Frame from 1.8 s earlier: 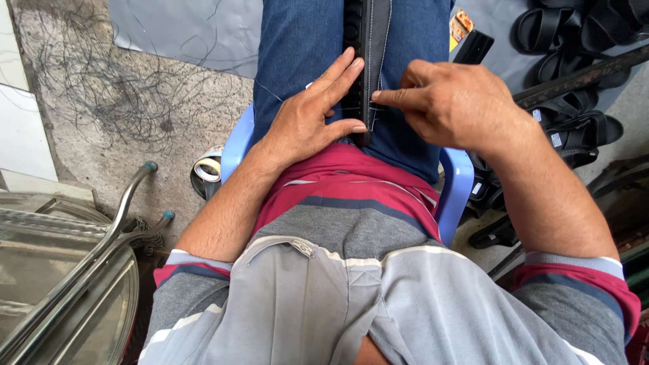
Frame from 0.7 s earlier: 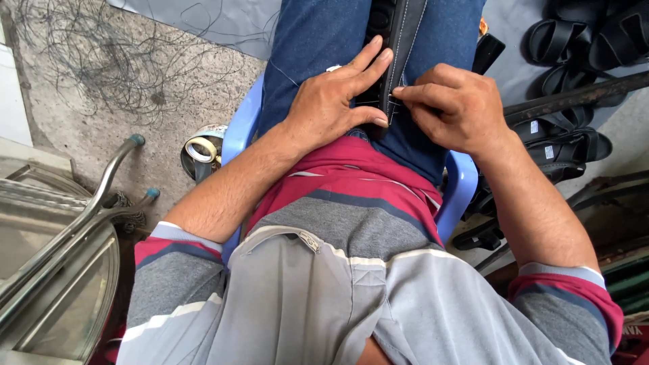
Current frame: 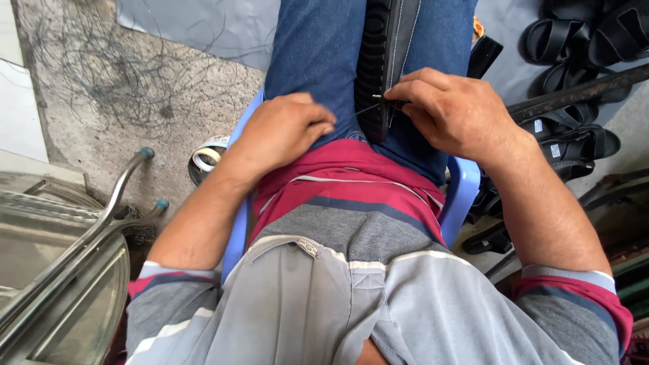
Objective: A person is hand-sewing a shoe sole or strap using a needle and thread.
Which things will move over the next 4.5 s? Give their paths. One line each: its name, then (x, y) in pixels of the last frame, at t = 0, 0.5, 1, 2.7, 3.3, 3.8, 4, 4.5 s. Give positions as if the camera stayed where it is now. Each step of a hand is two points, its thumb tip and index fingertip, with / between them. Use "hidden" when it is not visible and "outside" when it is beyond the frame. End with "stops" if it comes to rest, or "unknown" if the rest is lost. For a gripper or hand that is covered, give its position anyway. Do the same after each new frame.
black sandal with white stitching: (386, 61) (390, 61) (390, 60) (386, 60) (372, 92) (372, 92) (372, 92) (379, 88)
stitching awl needle: (390, 99) (392, 100) (405, 97) hidden hidden (414, 139) (420, 138) (413, 137)
white sewing thread: (363, 109) (368, 93) (402, 104) (405, 127) (378, 151) (388, 158) (342, 162) (395, 134)
left hand: (329, 128)/(334, 123) (359, 103)/(355, 77) (365, 104)/(398, 72) (371, 142)/(375, 134) (329, 161)/(342, 141) (310, 235)/(327, 240) (323, 188)/(337, 153) (334, 142)/(354, 114)
right hand: (412, 106)/(391, 93) (404, 114)/(392, 83) (449, 127)/(412, 94) unknown

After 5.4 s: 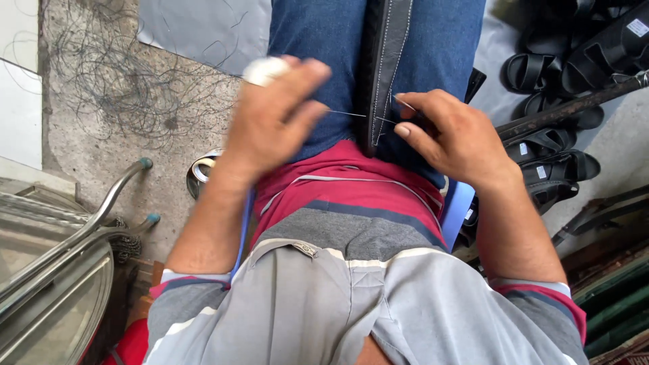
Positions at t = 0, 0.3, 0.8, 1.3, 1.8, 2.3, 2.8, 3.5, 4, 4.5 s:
stitching awl needle: (408, 106) (383, 110) (382, 107) (382, 108) (381, 110) (379, 110) (383, 109) (396, 111) (386, 109) (387, 110)
white sewing thread: (350, 114) (358, 116) (358, 116) (358, 116) (358, 116) (358, 116) (358, 116) (385, 118) (364, 119) (364, 119)
left hand: (321, 107)/(320, 70) (370, 134)/(372, 69) (372, 133)/(374, 69) (372, 135)/(375, 69) (379, 133)/(379, 71) (382, 131)/(381, 68) (390, 153)/(379, 68) (383, 155)/(372, 72) (376, 144)/(371, 82) (375, 138)/(374, 85)
right hand: (403, 131)/(402, 103) (408, 126)/(387, 108) (417, 118)/(388, 102) (416, 119)/(387, 104) (408, 116)/(387, 106) (396, 107)/(383, 105) (400, 110)/(387, 105) (436, 131)/(404, 108) (418, 112)/(392, 105) (419, 114)/(393, 106)

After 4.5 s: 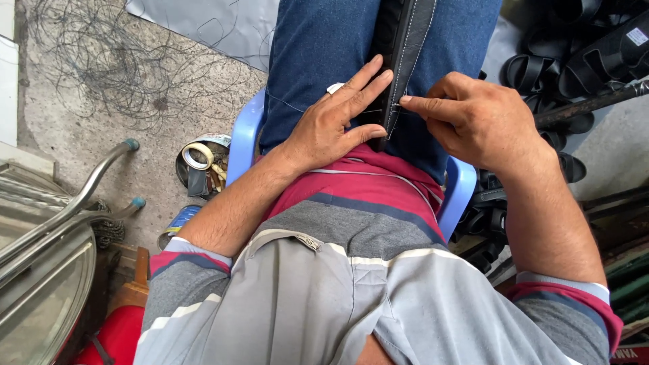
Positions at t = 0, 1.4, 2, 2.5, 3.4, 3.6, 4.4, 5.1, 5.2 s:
stitching awl needle: (398, 103) (398, 106) (395, 105) (390, 102) (386, 102) (388, 101) (447, 98) (449, 117) (447, 128)
white sewing thread: (372, 112) (372, 112) (372, 112) (372, 112) (383, 113) (379, 108) (418, 108) (412, 104) (406, 115)
left hand: (383, 132)/(388, 77) (386, 133)/(390, 78) (385, 133)/(388, 77) (386, 132)/(387, 75) (371, 119)/(379, 114) (375, 116)/(376, 86) (369, 115)/(398, 73) (406, 109)/(410, 103) (399, 110)/(405, 103)
right hand: (430, 110)/(405, 100) (432, 115)/(405, 99) (414, 109)/(399, 101) (405, 102)/(397, 98) (415, 117)/(394, 92) (412, 117)/(396, 92) (479, 119)/(457, 89) (420, 116)/(421, 100) (417, 119)/(414, 115)

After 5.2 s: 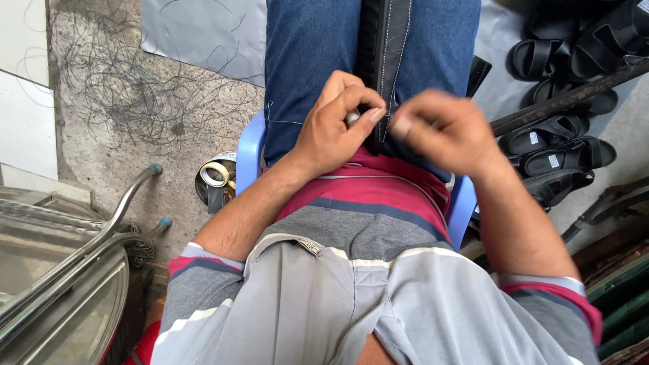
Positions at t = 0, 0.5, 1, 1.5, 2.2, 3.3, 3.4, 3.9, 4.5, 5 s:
stitching awl needle: (431, 124) (433, 122) (422, 113) (411, 103) (414, 111) (384, 102) (385, 102) (380, 104) (384, 102) (370, 106)
white sewing thread: (389, 116) (389, 123) (397, 113) (382, 111) (393, 106) (393, 115) (393, 115) (393, 115) (393, 115) (356, 118)
left hand: (380, 112)/(384, 104) (372, 132)/(378, 125) (352, 122)/(361, 98) (332, 151)/(350, 158) (353, 120)/(367, 89) (371, 124)/(371, 60) (371, 124)/(372, 60) (377, 124)/(374, 64) (394, 126)/(382, 63) (339, 127)/(342, 119)
right hand: (400, 118)/(398, 115) (402, 142)/(406, 140) (482, 95)/(466, 80) (388, 94)/(386, 89) (394, 107)/(395, 102) (418, 107)/(388, 96) (419, 107)/(389, 96) (405, 113)/(386, 99) (399, 101)/(392, 100) (391, 105)/(378, 100)

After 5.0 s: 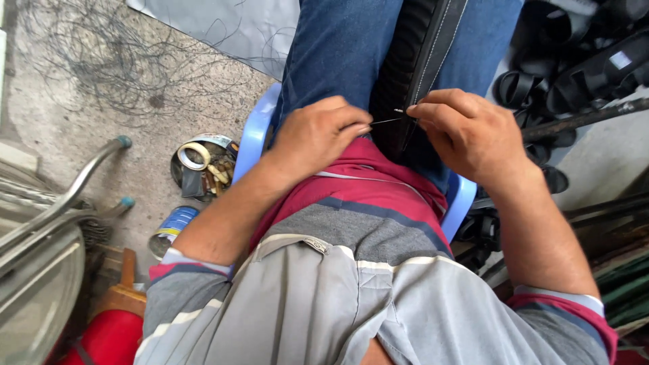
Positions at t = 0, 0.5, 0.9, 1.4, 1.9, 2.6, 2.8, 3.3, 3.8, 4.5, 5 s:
stitching awl needle: (403, 112) (407, 108) (407, 107) (465, 105) (460, 129) (458, 117) (457, 114) (456, 107) (458, 121) (419, 105) (417, 105)
white sewing thread: (385, 121) (398, 111) (402, 112) (444, 124) (428, 122) (438, 122) (425, 122) (407, 113) (429, 117) (402, 110) (402, 110)
left hand: (366, 127)/(369, 119) (396, 116)/(399, 104) (388, 121)/(423, 65) (413, 129)/(436, 81) (417, 120)/(422, 116) (393, 132)/(405, 110) (381, 122)/(393, 96) (402, 143)/(412, 114) (382, 120)/(403, 98) (402, 125)/(422, 64) (401, 124)/(420, 65)
right hand: (423, 114)/(412, 107) (430, 128)/(417, 98) (435, 122)/(418, 101) (494, 127)/(478, 99) (429, 126)/(427, 128) (604, 82)/(570, 69) (439, 116)/(443, 105) (433, 103)/(433, 96) (434, 121)/(435, 105) (452, 117)/(426, 98) (452, 117)/(425, 100)

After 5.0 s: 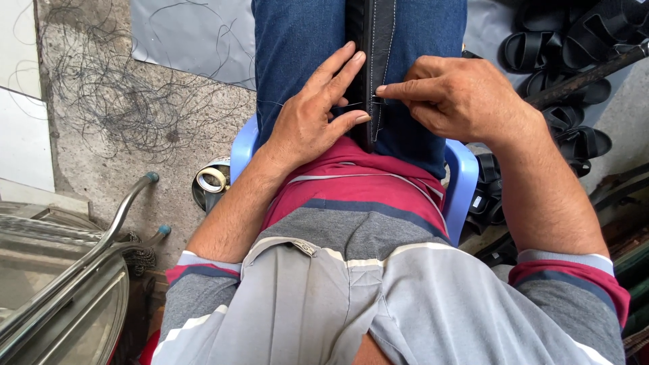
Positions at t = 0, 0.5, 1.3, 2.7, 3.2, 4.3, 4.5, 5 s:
stitching awl needle: (375, 96) (376, 96) (377, 100) (363, 97) (422, 83) hidden hidden (408, 93)
white sewing thread: (353, 104) (353, 104) (353, 104) (354, 104) (400, 100) (388, 114) (387, 110) (392, 90)
left hand: (363, 118)/(360, 57) (363, 118)/(360, 58) (374, 122)/(364, 63) (342, 113)/(362, 54) (363, 114)/(379, 66) (362, 124)/(366, 119) (353, 116)/(357, 91) (338, 136)/(347, 139)
right hand: (414, 101)/(381, 90) (414, 100)/(381, 89) (397, 97)/(381, 96) (392, 106)/(371, 90) (462, 93)/(433, 67) (541, 53)/(541, 57) (595, 11)/outside (389, 90)/(390, 80)

